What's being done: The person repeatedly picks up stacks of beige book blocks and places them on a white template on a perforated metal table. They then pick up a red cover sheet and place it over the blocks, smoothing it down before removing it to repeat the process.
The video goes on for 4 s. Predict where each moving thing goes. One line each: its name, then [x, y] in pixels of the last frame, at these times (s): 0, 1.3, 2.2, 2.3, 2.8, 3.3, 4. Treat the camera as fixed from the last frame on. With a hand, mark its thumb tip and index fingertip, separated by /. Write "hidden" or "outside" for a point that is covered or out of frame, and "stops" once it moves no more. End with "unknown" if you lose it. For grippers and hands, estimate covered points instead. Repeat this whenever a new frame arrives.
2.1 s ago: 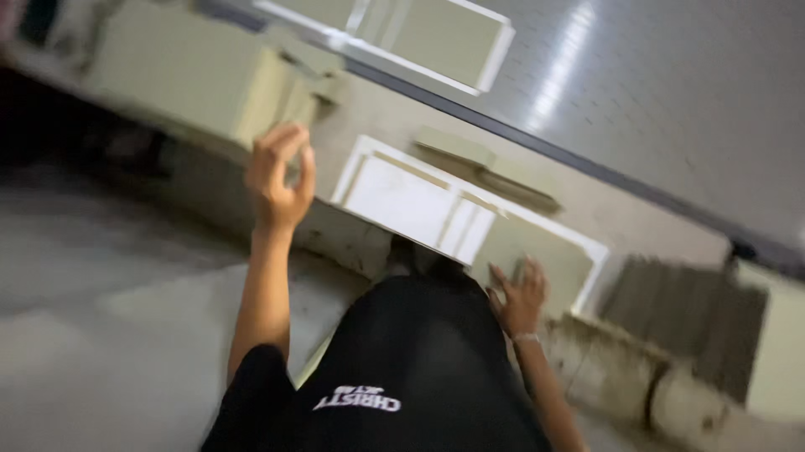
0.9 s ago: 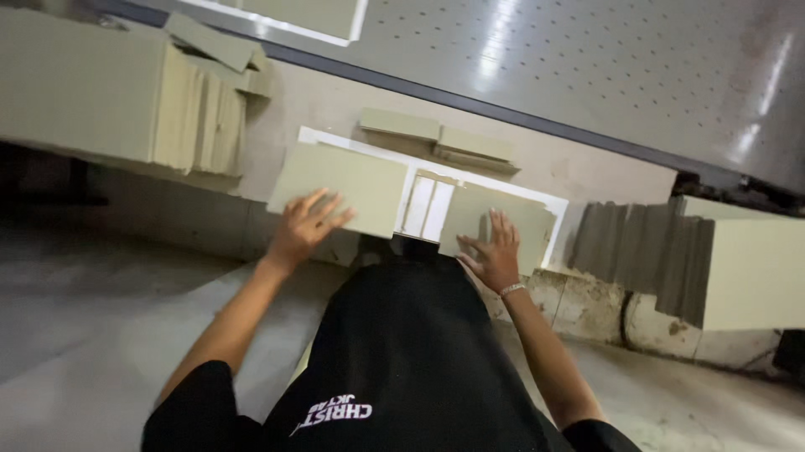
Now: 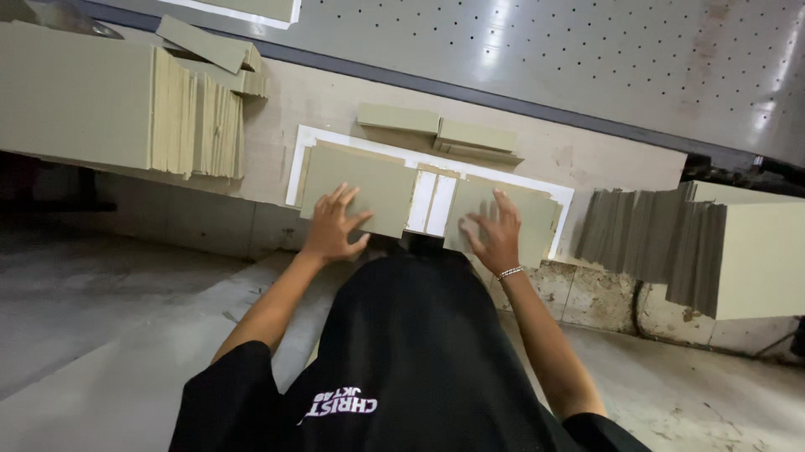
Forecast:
narrow beige cardboard strip: [399, 118] [415, 163] [423, 202] [424, 204] stops
narrow beige cardboard strip: [478, 134] [474, 133] [444, 206] [445, 208] stops
left hand: [372, 239]/[374, 217] [400, 204]/[390, 177] [428, 235]/[430, 201] [429, 235]/[430, 201] [418, 253]/[426, 202] [419, 231]/[429, 191] [403, 208]/[403, 186]
right hand: [464, 232]/[469, 223] [483, 161]/[498, 145] [435, 233]/[444, 209] [436, 232]/[443, 210] [433, 234]/[441, 212] [438, 223]/[447, 189] [457, 222]/[476, 196]

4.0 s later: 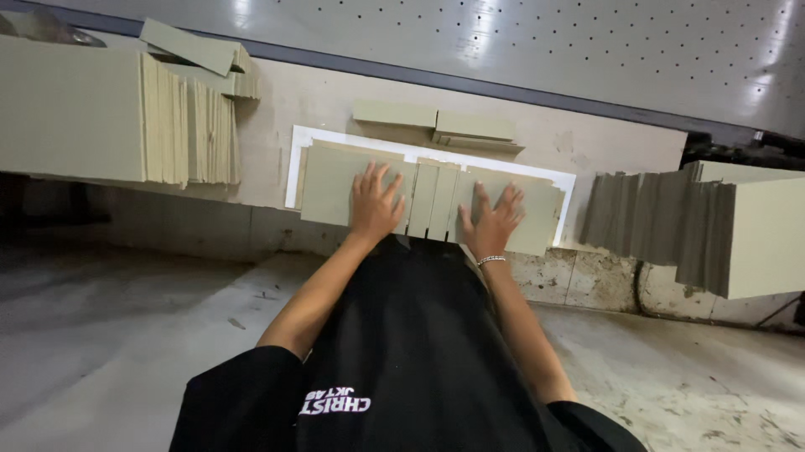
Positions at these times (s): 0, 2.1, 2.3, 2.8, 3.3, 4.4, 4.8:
red cover sheet with white back: hidden outside outside [534, 1] [544, 67] [434, 205] [436, 206]
left hand: [406, 203]/[404, 180] [332, 171]/[320, 159] [355, 107]/[356, 94] outside [308, 51]/[263, 8] [300, 172]/[307, 154] [301, 177]/[306, 156]
right hand: [461, 214]/[479, 187] outside outside outside outside [548, 215]/[561, 205] [549, 213]/[563, 203]

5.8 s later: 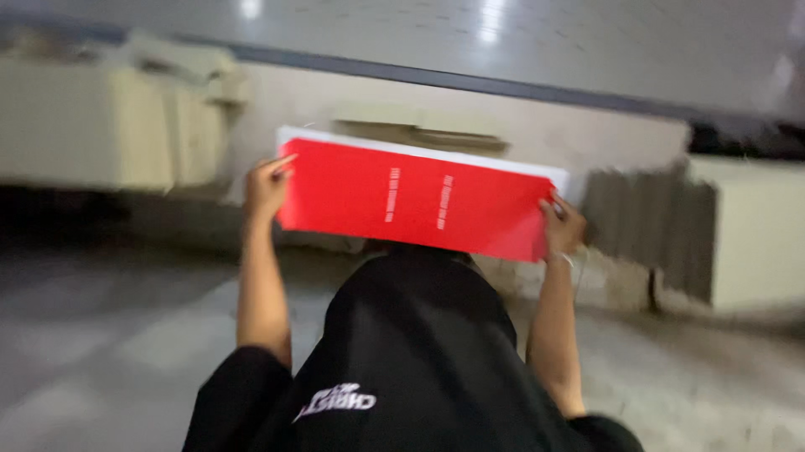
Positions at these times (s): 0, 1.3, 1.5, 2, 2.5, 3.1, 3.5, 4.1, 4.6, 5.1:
large beige cardboard panel: hidden hidden hidden hidden hidden hidden hidden hidden [491, 219] [566, 75]
large beige cardboard panel: hidden hidden hidden hidden hidden hidden hidden hidden [352, 203] [356, 19]
narrow beige cardboard strip: hidden hidden hidden hidden hidden hidden hidden hidden [407, 211] [449, 39]
narrow beige cardboard strip: hidden hidden hidden hidden hidden hidden hidden hidden [427, 214] [478, 48]
red cover sheet with white back: [419, 200] [413, 202] [413, 202] [420, 200] [418, 197] [418, 197] [418, 197] [418, 197] [427, 177] [465, 35]
left hand: [296, 176]/[300, 156] [298, 177]/[308, 154] [298, 175]/[310, 153] [368, 182]/[350, 150] [352, 173]/[331, 140] [389, 190]/[379, 168] [344, 173]/[321, 140] [399, 234]/[422, 227] [342, 186]/[351, 182] outside
right hand: [535, 200]/[550, 191] [540, 211]/[557, 198] [537, 208]/[556, 196] [541, 212]/[556, 203] [405, 193]/[419, 167] [498, 197]/[536, 175] [351, 205]/[352, 173] [434, 239]/[415, 213] [503, 207]/[507, 202] [643, 60]/[644, 40]

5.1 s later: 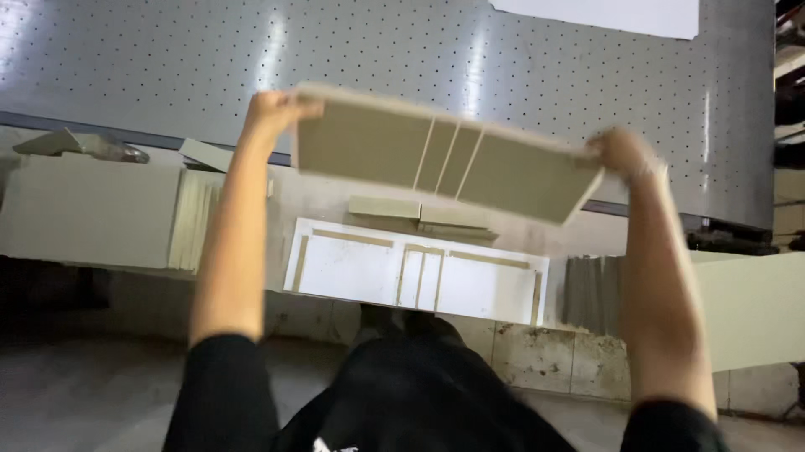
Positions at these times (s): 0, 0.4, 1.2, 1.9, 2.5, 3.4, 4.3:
large beige cardboard panel: [528, 178] [395, 105] stops
large beige cardboard panel: [362, 143] [380, 81] [380, 81] [380, 81] [380, 81] [380, 81] hidden
narrow beige cardboard strip: [435, 156] [433, 98] [433, 98] [433, 98] [433, 98] [433, 98] hidden
narrow beige cardboard strip: [459, 162] [451, 104] [451, 104] [451, 104] [451, 104] [451, 104] hidden
red cover sheet with white back: [448, 153] [251, 118] stops
large beige cardboard panel: [752, 311] [752, 311] [719, 302] [523, 295] [490, 289] stops
large beige cardboard panel: [91, 211] [91, 211] [91, 211] [91, 211] [91, 211] [77, 216] [347, 277]
left hand: [330, 110]/[299, 101] [389, 185]/[380, 160] [364, 282]/[354, 275] [314, 277]/[315, 273] [182, 283]/[121, 242] [66, 255]/[74, 236] [359, 309]/[380, 294]
right hand: [585, 169]/[583, 155] [550, 188]/[542, 187] [753, 403]/[731, 343] [500, 327]/[486, 312] [469, 326]/[452, 311] [455, 334]/[454, 307] [453, 333]/[446, 308]

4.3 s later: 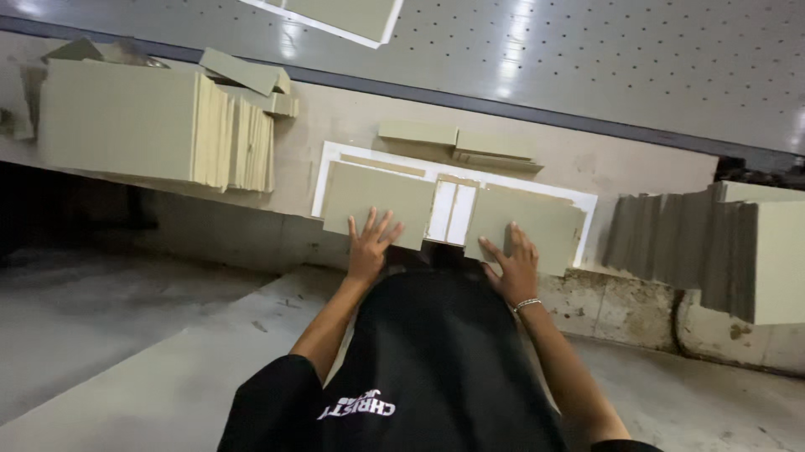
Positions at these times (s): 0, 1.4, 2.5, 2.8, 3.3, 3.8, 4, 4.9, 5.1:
narrow beige cardboard strip: [419, 132] [428, 151] [445, 210] stops
narrow beige cardboard strip: [496, 144] [494, 158] [465, 215] stops
left hand: [389, 239]/[412, 225] [417, 195]/[419, 150] [450, 241]/[449, 210] [434, 240]/[451, 207] [443, 249]/[453, 200] [448, 233]/[453, 201] [449, 217]/[451, 195] [396, 213]/[370, 176] [393, 213]/[366, 175]
right hand: [485, 269]/[480, 243] [497, 185]/[503, 162] [450, 239]/[465, 213] [456, 235]/[464, 211] [458, 225]/[471, 193] [452, 224]/[469, 187] [457, 223]/[478, 187] [510, 221]/[559, 193] [508, 224]/[566, 193]

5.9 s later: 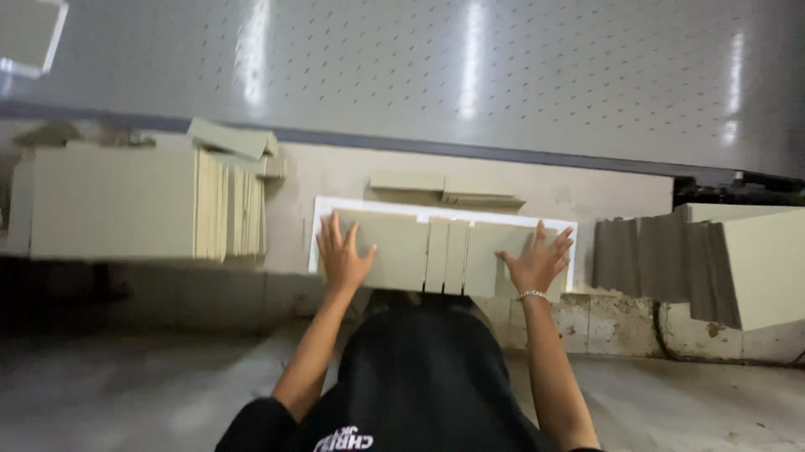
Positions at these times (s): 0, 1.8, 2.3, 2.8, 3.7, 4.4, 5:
red cover sheet with white back: hidden outside [523, 46] [491, 110] [445, 267] stops
left hand: [377, 254]/[358, 231] [378, 204]/[378, 192] [455, 128]/[453, 132] [447, 89]/[470, 104] [322, 252]/[328, 232] [331, 244]/[336, 225] [333, 248]/[337, 228]
right hand: [501, 260]/[543, 229] [490, 1]/outside [473, 131]/[479, 101] [517, 172]/[522, 159] [558, 287]/[566, 259] [558, 283]/[568, 253] [556, 279]/[565, 250]

